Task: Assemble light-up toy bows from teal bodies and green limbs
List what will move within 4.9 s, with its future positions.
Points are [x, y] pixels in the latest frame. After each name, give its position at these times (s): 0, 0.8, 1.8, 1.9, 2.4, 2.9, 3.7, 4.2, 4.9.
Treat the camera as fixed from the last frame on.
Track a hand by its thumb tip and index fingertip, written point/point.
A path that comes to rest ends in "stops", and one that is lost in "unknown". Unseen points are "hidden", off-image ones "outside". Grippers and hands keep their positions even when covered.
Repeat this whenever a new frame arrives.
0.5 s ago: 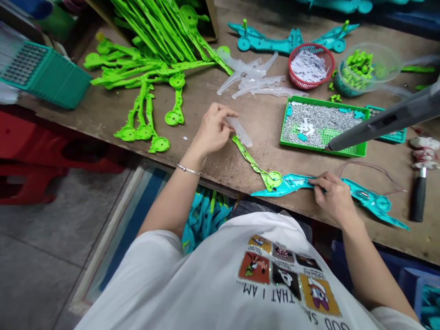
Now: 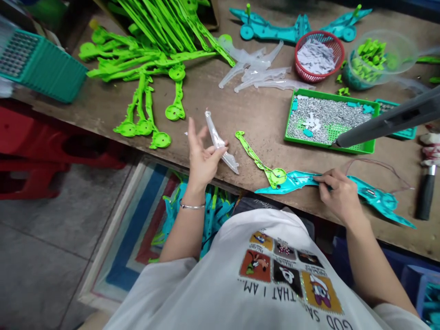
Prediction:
translucent plastic blade insert: [219, 143] [252, 163] [247, 161] stops
green limb cover with round hub: [177, 97] [177, 97] [177, 97] [176, 89] [208, 120] [231, 175] [243, 155] stops
left hand: [229, 149]/[206, 124] [256, 163]/[237, 140] [204, 110]/[199, 109] [186, 101]/[177, 94] [213, 123]/[217, 117] [262, 193]/[253, 187] [230, 131]/[232, 121] [242, 135]/[239, 125] [242, 136]/[241, 129]
right hand: [322, 181]/[314, 179] [322, 181]/[313, 179] [322, 182]/[314, 180] [322, 182]/[314, 180] [321, 181]/[315, 180] [279, 201]/[268, 181] [261, 174]/[255, 165] [262, 172]/[257, 165] [262, 170]/[260, 167]

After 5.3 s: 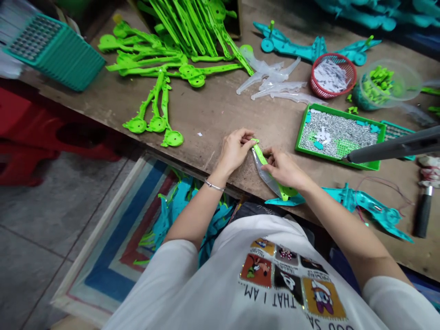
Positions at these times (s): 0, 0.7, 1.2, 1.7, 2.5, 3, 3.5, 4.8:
translucent plastic blade insert: [263, 171] [270, 171] [277, 165] [278, 156] [288, 156] [286, 151] stops
green limb cover with round hub: [265, 164] [278, 173] [282, 163] [284, 159] [292, 157] [290, 155] stops
teal bow body: [346, 197] [346, 197] [350, 197] [350, 192] [358, 190] [362, 190] stops
left hand: [255, 142]/[255, 136] [263, 142]/[260, 138] [293, 175]/[285, 167] [294, 170]/[281, 166] [304, 174]/[295, 167] [302, 170]/[290, 164] stops
right hand: [263, 166]/[261, 155] [260, 160]/[262, 158] [281, 165]/[276, 158] [296, 184]/[292, 177] [301, 178]/[297, 174] [368, 141]/[365, 144] [323, 132]/[328, 138] [338, 136]/[344, 138]

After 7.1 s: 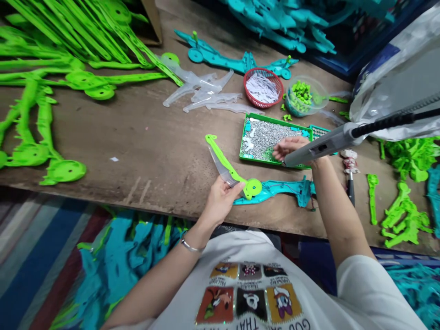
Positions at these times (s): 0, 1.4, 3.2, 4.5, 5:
grey electric screwdriver: [323, 145] [331, 144] hidden [326, 144] [309, 151]
left hand: [246, 183]/[238, 177] [248, 180]/[238, 175] [248, 183]/[238, 178] [244, 176]/[234, 169] [243, 175]/[234, 168]
right hand: [277, 144]/[273, 148] [298, 136]/[288, 135] unknown

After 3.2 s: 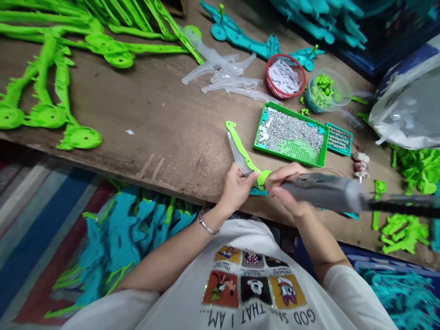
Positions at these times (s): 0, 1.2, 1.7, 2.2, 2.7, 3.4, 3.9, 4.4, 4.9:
grey electric screwdriver: hidden [351, 141] [334, 145] [312, 150] [347, 141] [372, 129] [268, 80] [231, 67] [358, 119]
left hand: [261, 172]/[251, 166] [258, 165]/[247, 157] [258, 163]/[248, 156] [258, 164]/[247, 157] [244, 155]/[236, 138] [244, 134]/[237, 132] [243, 129]/[238, 132] [243, 131]/[236, 132] [244, 142]/[231, 128]

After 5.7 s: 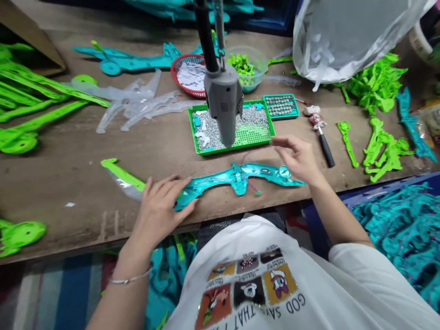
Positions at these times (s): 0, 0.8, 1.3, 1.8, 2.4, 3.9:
translucent plastic blade insert: [127, 188] [139, 184] stops
green limb cover with round hub: [133, 181] [155, 180] stops
teal bow body: [236, 177] [221, 182] stops
green ribbed limb half: [347, 142] [353, 133] [310, 146] [313, 144] [311, 141] [290, 173]
left hand: [192, 199]/[193, 180] [216, 181]/[220, 164] [229, 184]/[235, 170] [222, 190]/[229, 173] [250, 187]/[257, 173] [265, 196]/[273, 175]
right hand: [276, 150]/[269, 141] [345, 137]/[347, 130] [304, 149]/[307, 144] [368, 148]/[377, 143] [308, 151]/[304, 142] [292, 176]/[282, 175]

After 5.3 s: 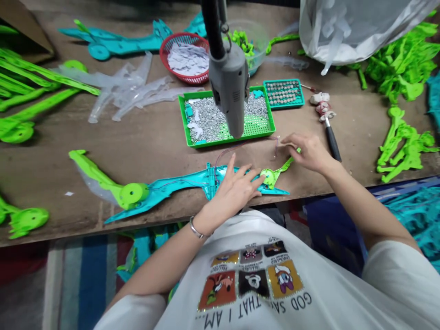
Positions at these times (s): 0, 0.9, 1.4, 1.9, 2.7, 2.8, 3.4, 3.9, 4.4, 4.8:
teal bow body: [208, 180] [191, 175] [175, 177] stops
green ribbed limb half: [282, 169] [271, 172] [242, 189] [241, 193] [252, 184] [252, 183] [250, 184] [252, 183] [252, 186] [258, 181]
thin red wire: [247, 145] [241, 153] [220, 151] [220, 150] [217, 153] [217, 153] [217, 152] [221, 152] stops
left hand: [261, 192]/[266, 178] [251, 194]/[261, 181] [249, 171]/[250, 166] [250, 168]/[253, 166] [255, 191]/[261, 184] [254, 189]/[261, 184] [254, 189]/[264, 181] [253, 190]/[264, 180] [254, 188]/[253, 182] [253, 188]/[261, 176]
right hand: [288, 150]/[278, 148] [277, 160]/[272, 158] [256, 186]/[255, 173] [254, 183]/[250, 168] [258, 176]/[257, 171] [258, 176]/[257, 171] [259, 174]/[256, 171] [263, 173]/[257, 167] [265, 180]/[258, 173] [268, 178]/[266, 176]

